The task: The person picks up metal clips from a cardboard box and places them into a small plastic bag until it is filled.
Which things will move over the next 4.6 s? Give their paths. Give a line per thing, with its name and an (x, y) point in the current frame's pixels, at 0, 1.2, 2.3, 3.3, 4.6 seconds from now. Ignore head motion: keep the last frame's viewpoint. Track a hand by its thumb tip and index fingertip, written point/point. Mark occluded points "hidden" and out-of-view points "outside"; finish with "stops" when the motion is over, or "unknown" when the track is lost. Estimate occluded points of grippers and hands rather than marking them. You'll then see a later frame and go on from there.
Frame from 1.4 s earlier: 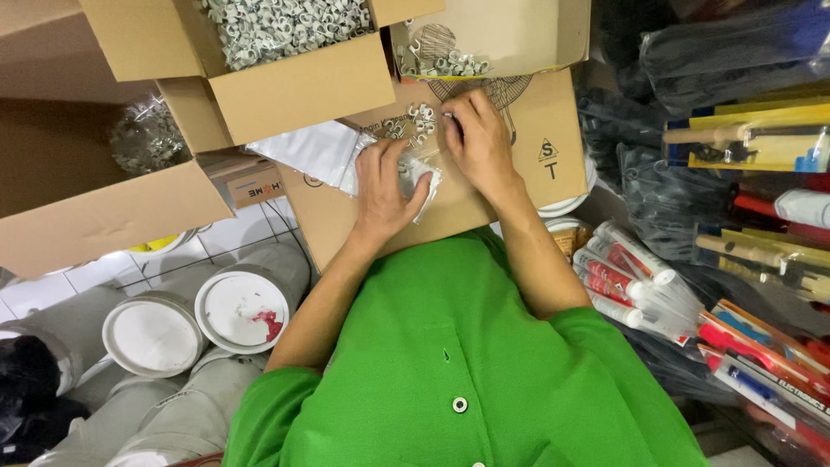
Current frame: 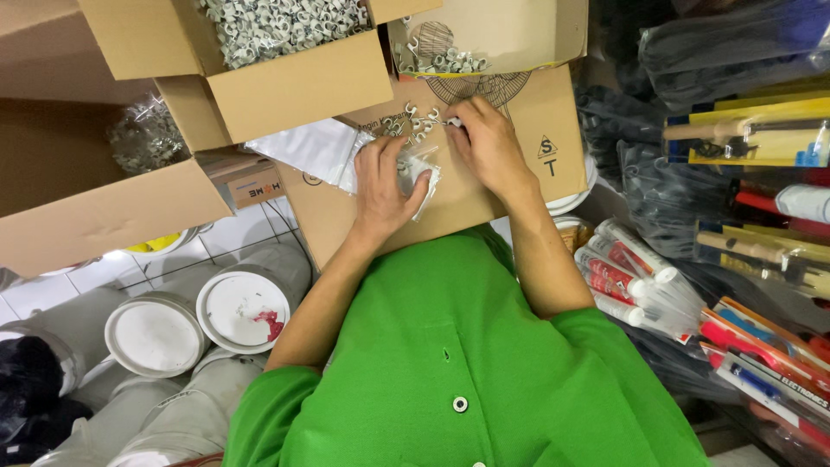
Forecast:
single white cable clip: (454, 122) (432, 117) hidden hidden (423, 150)
right hand: (451, 129)/(449, 115) (445, 127)/(431, 105) (429, 163)/(423, 151) (411, 180)/(412, 161) (427, 155)/(423, 142)

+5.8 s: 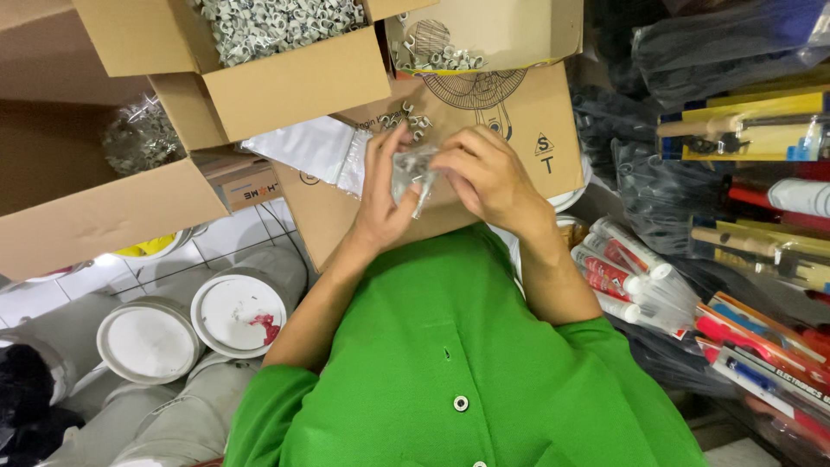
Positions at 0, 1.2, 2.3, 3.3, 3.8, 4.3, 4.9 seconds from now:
small clear plastic bag: (414, 169) (429, 142) (441, 134) (436, 171) (414, 181) (388, 178) (312, 205)
left hand: (420, 187)/(406, 130) (401, 145)/(404, 145) (423, 163)/(427, 137) (429, 188)/(424, 160) (401, 199)/(401, 173) (373, 200)/(372, 172) (295, 226)/(297, 196)
right hand: (448, 173)/(438, 163) (457, 143)/(474, 120) (464, 155)/(458, 134) (446, 182)/(459, 138) (419, 196)/(436, 149) (405, 188)/(409, 158) (332, 221)/(336, 187)

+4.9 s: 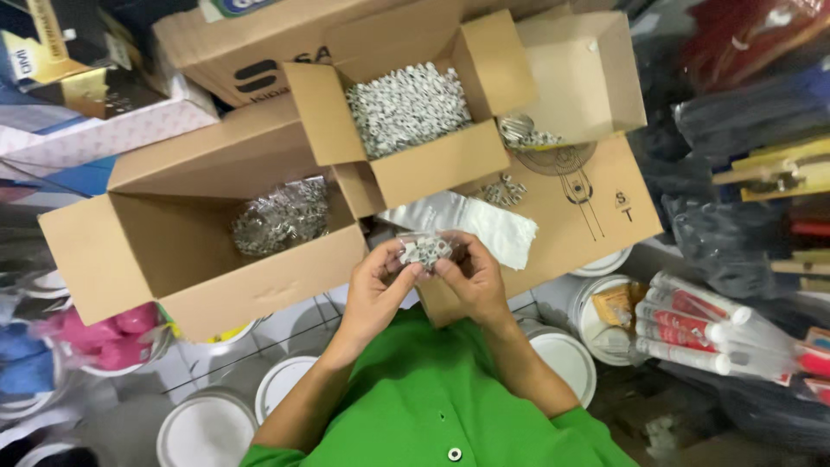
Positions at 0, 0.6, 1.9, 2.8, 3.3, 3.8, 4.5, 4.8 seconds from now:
small clear plastic bag: (425, 250) (280, 252) (248, 201) (288, 203) hidden hidden hidden hidden
left hand: (416, 267)/(416, 243) (264, 274)/(270, 250) (218, 273)/(197, 262) (233, 274)/(216, 269) (219, 278)/(202, 262) (293, 292)/(278, 264) (477, 241)/(464, 203) (478, 240)/(462, 205)
right hand: (439, 264)/(441, 236) (313, 252)/(308, 233) (267, 198)/(255, 191) (291, 208)/(292, 208) (212, 238)/(209, 224) (330, 264)/(315, 244) (506, 222)/(521, 194) (503, 218)/(513, 198)

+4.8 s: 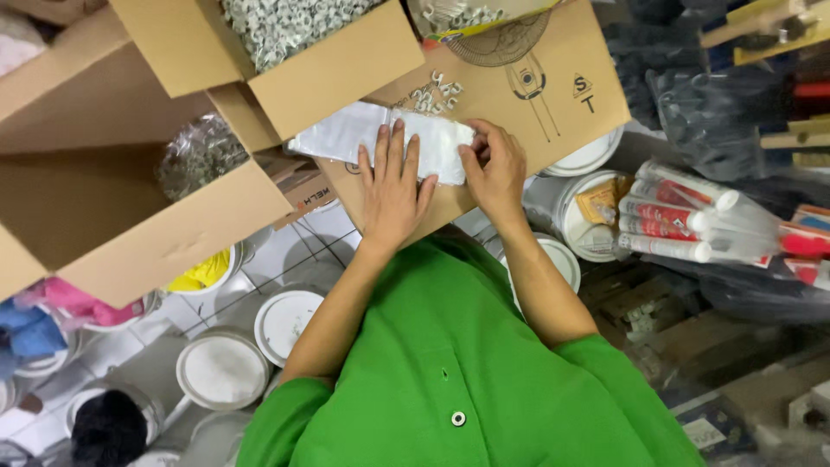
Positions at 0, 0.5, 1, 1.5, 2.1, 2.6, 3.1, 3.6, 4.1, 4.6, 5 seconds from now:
small clear plastic bag: (438, 148) (446, 160) (509, 126) (471, 145) (455, 152) (451, 123) (458, 166) (437, 156) (411, 123) (400, 115) (401, 115)
handful of white cable clips: (472, 17) (472, 17) (472, 17) (472, 17) (472, 17) (472, 17) (472, 17) (472, 17) (397, 55) (398, 65) (404, 61)
left hand: (434, 177)/(412, 137) (415, 193)/(394, 150) (430, 190)/(426, 150) (456, 174)/(458, 152) (454, 165)/(444, 167) (472, 162)/(458, 166) (462, 184)/(473, 120) (442, 155)/(431, 125) (425, 121)/(403, 96) (414, 112)/(387, 82) (413, 114)/(381, 74)
right hand: (461, 149)/(471, 123) (476, 155)/(479, 135) (541, 130)/(547, 112) (459, 171)/(464, 148) (468, 151)/(478, 141) (467, 164)/(460, 122) (454, 182)/(454, 160) (461, 153)/(458, 131) (414, 43)/(393, 20) (402, 40)/(376, 36) (440, 44)/(414, 33)

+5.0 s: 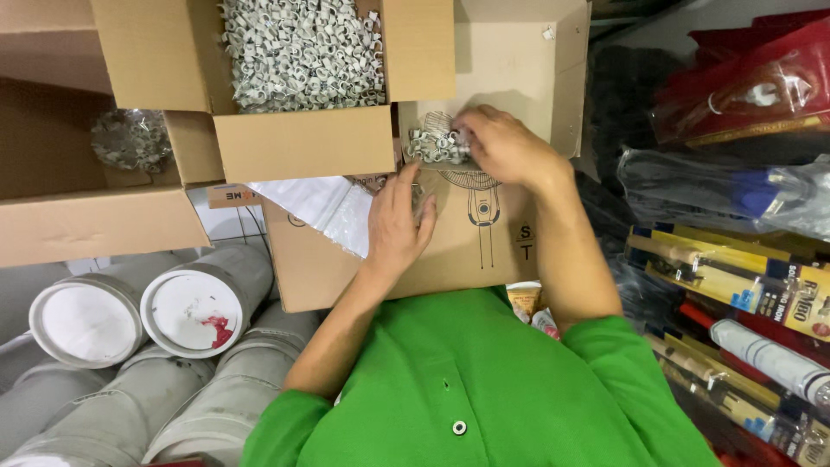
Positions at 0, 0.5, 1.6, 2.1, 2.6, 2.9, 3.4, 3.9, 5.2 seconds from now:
small clear plastic bag: (419, 198) (416, 198) (422, 199) (426, 201) (428, 202) (430, 202) (413, 215) (401, 230) (458, 226)
handful of white cable clips: (438, 145) (418, 141) (415, 153) hidden hidden hidden (439, 149) (409, 190) hidden
left hand: (429, 199)/(413, 161) (430, 202)/(414, 164) (432, 206)/(420, 167) (435, 205)/(419, 166) (436, 206)/(421, 167) (439, 208)/(419, 166) (423, 220)/(409, 182) (415, 231)/(390, 195) (473, 232)/(462, 193)
right hand: (475, 143)/(455, 125) (436, 138)/(418, 110) (415, 144)/(417, 138) (410, 142)/(419, 147) (415, 147)/(423, 153) (419, 151)/(424, 153) (433, 137)/(439, 144) (415, 208)/(421, 201) (507, 104)/(512, 78)

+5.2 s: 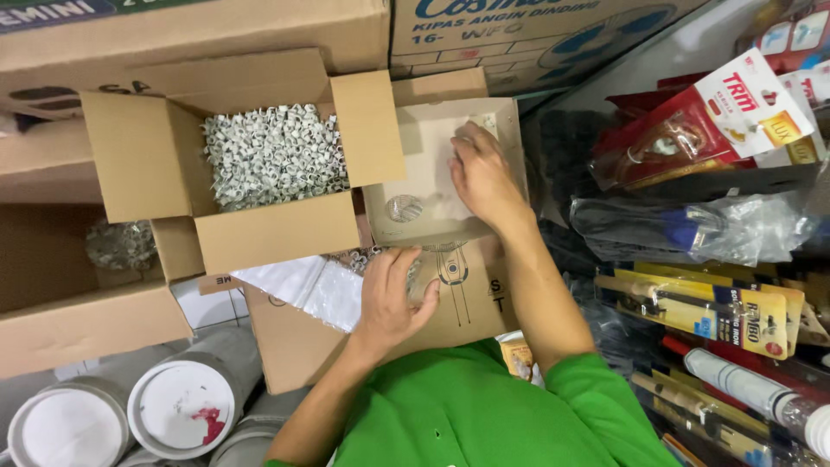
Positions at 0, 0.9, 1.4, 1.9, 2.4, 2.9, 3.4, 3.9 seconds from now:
small clear plastic bag: (418, 279) (418, 276) (412, 271) (407, 271) (405, 269) (407, 271) (408, 274) (380, 287)
single white cable clip: (489, 122) (461, 120) (450, 158) (437, 204) (420, 262) (423, 277) (424, 274) hidden
left hand: (434, 282)/(415, 249) (433, 278)/(416, 247) (429, 274)/(406, 236) (423, 277)/(394, 242) (420, 274)/(388, 240) (423, 276)/(396, 240) (424, 276)/(396, 242) (396, 292)/(364, 258)
right hand: (454, 163)/(454, 140) (460, 148)/(459, 130) (461, 171)/(455, 166) (408, 195)/(404, 188) (435, 256)/(438, 250) (432, 274)/(436, 266) (435, 270)/(436, 261) (426, 269)/(431, 261)

